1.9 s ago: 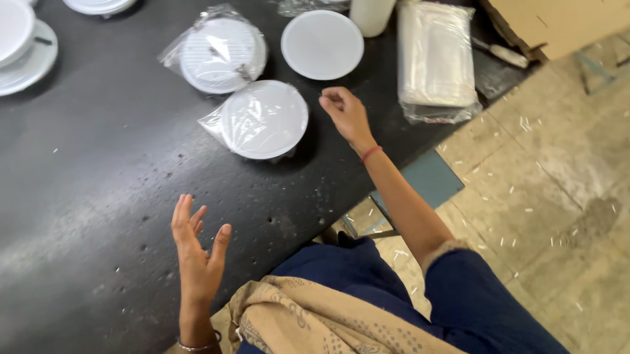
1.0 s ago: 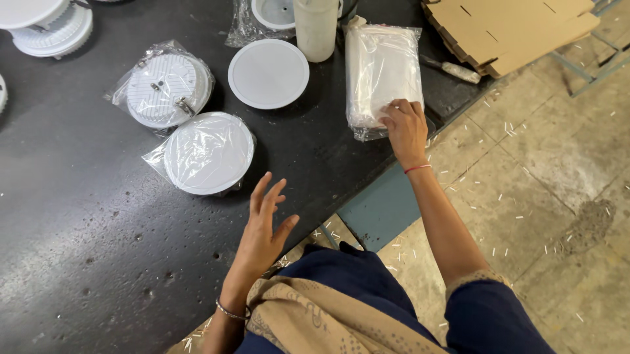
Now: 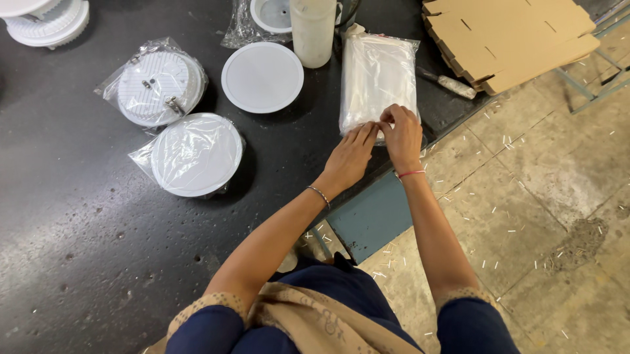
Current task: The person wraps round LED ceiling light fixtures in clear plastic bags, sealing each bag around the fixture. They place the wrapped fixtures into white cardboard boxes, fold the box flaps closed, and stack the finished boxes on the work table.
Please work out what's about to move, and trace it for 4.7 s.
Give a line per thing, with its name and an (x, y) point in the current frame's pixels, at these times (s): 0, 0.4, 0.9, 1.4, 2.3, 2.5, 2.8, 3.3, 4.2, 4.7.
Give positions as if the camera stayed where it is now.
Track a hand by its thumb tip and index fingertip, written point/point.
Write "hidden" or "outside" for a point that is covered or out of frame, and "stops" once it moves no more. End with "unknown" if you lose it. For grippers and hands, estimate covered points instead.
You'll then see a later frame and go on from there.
clear plastic bag: hidden hidden (385, 111) (378, 131) (428, 226) (338, 210) (218, 217) (46, 290) (11, 308) (14, 323)
left hand: (368, 154)/(375, 125) (372, 156)/(376, 127) (379, 149)/(378, 124) (385, 153)/(378, 142) (369, 171)/(369, 153) (307, 175)/(292, 147) (174, 177)/(169, 167) outside outside outside
right hand: (381, 121)/(384, 118) (386, 117)/(386, 115) (383, 121)/(382, 122) (392, 138)/(386, 147) (407, 149)/(407, 153) (283, 134)/(294, 140) (142, 155)/(160, 163) (51, 218)/(43, 204) outside outside

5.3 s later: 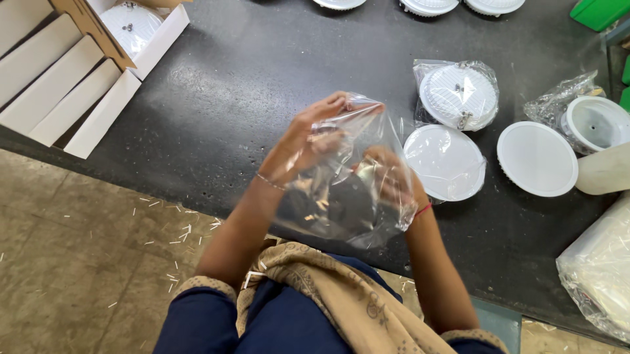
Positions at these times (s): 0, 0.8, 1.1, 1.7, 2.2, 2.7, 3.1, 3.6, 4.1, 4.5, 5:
clear plastic bag: (346, 172) (351, 136) (363, 144) (333, 143) (320, 148) (333, 143) (339, 144) (345, 151) (357, 144) (351, 149) (339, 153)
round white LED light fixture: (537, 159) (537, 159) (537, 159) (537, 159) (537, 159) (531, 157) (562, 170) (414, 180) (378, 174) (346, 153) (337, 150)
left hand: (343, 104)/(359, 111) (366, 196)/(368, 198) (294, 126)/(291, 122) (301, 104)/(277, 69) (350, 171)/(355, 140) (354, 149)/(359, 137) (368, 148)/(378, 133) (385, 162)/(394, 145) (403, 187)/(415, 159) (381, 198)/(398, 168) (325, 167)/(345, 151)
right hand: (382, 162)/(366, 157) (373, 127)/(410, 93) (365, 152)/(383, 109) (341, 186)/(384, 135) (354, 185)/(366, 154) (541, 192)/(549, 174) outside/(627, 172) (485, 171)/(473, 167) (432, 179)/(425, 173) (387, 163)/(380, 154) (373, 154)/(368, 146)

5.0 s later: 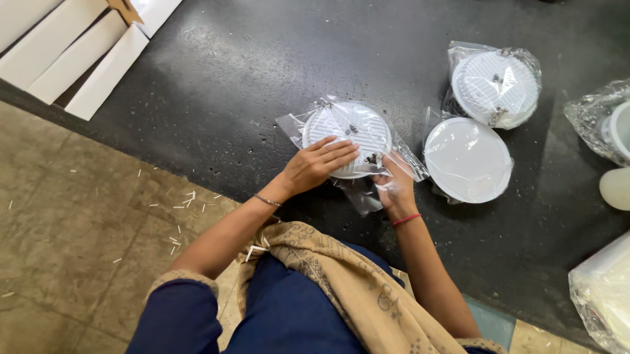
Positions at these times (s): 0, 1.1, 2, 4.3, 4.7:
clear plastic bag: (349, 148) (357, 201) (354, 202) (341, 184) (340, 206)
round white LED light fixture: (346, 139) (353, 207) (352, 206) (339, 186) (337, 209)
left hand: (333, 162)/(356, 149) (352, 165)/(350, 155) (397, 191)/(386, 173) unknown
right hand: (385, 152)/(381, 141) (371, 190)/(365, 175) (375, 171)/(366, 173) (335, 161)/(355, 152) (332, 190)/(337, 163)

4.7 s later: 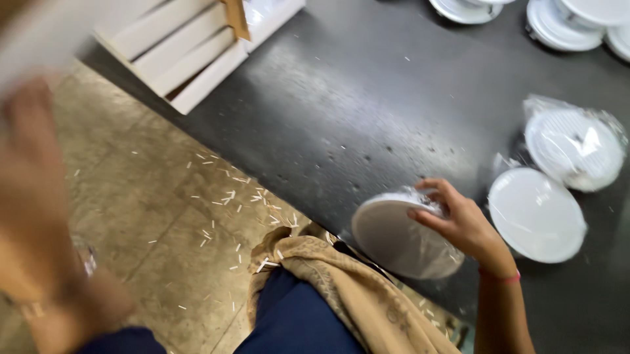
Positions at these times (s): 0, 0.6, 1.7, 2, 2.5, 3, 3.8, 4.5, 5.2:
clear plastic bag: (408, 232) (555, 296) (368, 154) (371, 157) (371, 157) (371, 157) hidden hidden hidden
round white LED light fixture: (408, 234) (556, 299) (369, 157) (370, 159) (370, 159) (370, 159) hidden hidden hidden
white cardboard box: (49, 34) (373, 153) (367, 154) (367, 154) (372, 155) (374, 149) (375, 150) (416, 84) (418, 76)
left hand: (112, 114)/(66, 83) (421, 216)/(413, 198) (320, 118)/(318, 103) (352, 47)/(330, 6) (361, 65)/(365, 31) (340, 78)/(359, 27) (314, 175)/(331, 133) (382, 35)/(370, 20) outside
right hand: (413, 215)/(418, 189) (608, 311)/(615, 261) (343, 196)/(346, 175) (473, 128)/(501, 122) (452, 113)/(478, 103) (469, 145)/(481, 110) (386, 216)/(414, 175) (493, 83)/(517, 70) (514, 61)/(516, 52)

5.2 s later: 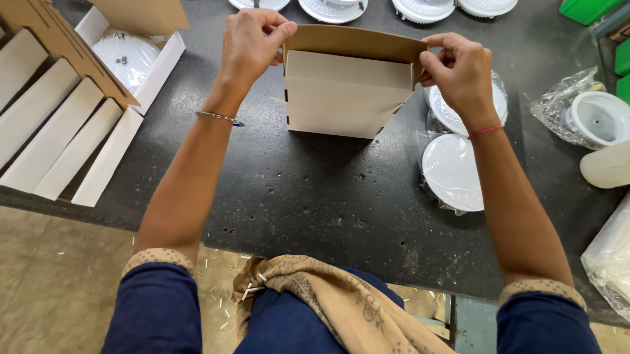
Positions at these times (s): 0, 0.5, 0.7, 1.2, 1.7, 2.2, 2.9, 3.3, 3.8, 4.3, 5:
white cardboard box: (348, 87) (350, 77) (351, 71) (350, 62) (347, 86) (348, 91) (360, 84) (348, 156) (339, 145) (343, 126) (357, 78)
white cardboard box: (130, 59) (130, 59) (130, 59) (130, 59) (130, 59) (130, 59) (130, 59) (130, 59) (130, 59) (104, 48) (249, 123)
left hand: (292, 23)/(291, 27) (301, 19)/(296, 24) (301, 16)/(298, 22) (299, 50)/(294, 42) (287, 89)/(265, 65) (253, 94)/(257, 98) (234, 180)/(218, 158) (282, 173)/(288, 169) (289, 149)/(291, 147) (157, 57)/(156, 53) (323, 157)/(305, 133)
right hand: (424, 51)/(423, 43) (429, 53)/(427, 39) (429, 53)/(427, 39) (412, 76)/(417, 62) (399, 111)/(413, 70) (408, 104)/(411, 100) (466, 59)/(445, 47) (430, 134)/(412, 136) (387, 156)/(380, 155) (400, 152)/(397, 151) (378, 103)/(381, 95)

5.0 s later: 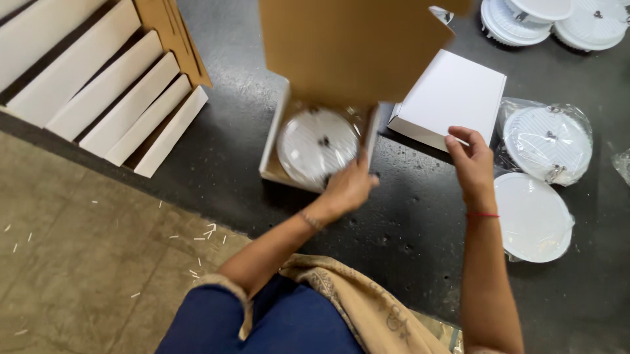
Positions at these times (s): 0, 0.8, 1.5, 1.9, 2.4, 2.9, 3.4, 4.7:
white cardboard box: (320, 143) (341, 195) (337, 177) (335, 170) (336, 140) (339, 131) (340, 128) (341, 117)
left hand: (374, 179)/(359, 149) (305, 98)/(292, 72) (281, 211)/(289, 172) (286, 215)/(288, 168) (288, 91)/(267, 68) (288, 40)/(281, 55) (297, 47)/(287, 56) (283, 85)/(289, 83)
right hand: (448, 137)/(452, 127) (405, 122)/(414, 110) (382, 225)/(382, 186) (370, 230)/(381, 185) (414, 105)/(433, 80) (428, 86)/(427, 73) (424, 91)/(429, 76) (291, 126)/(295, 125)

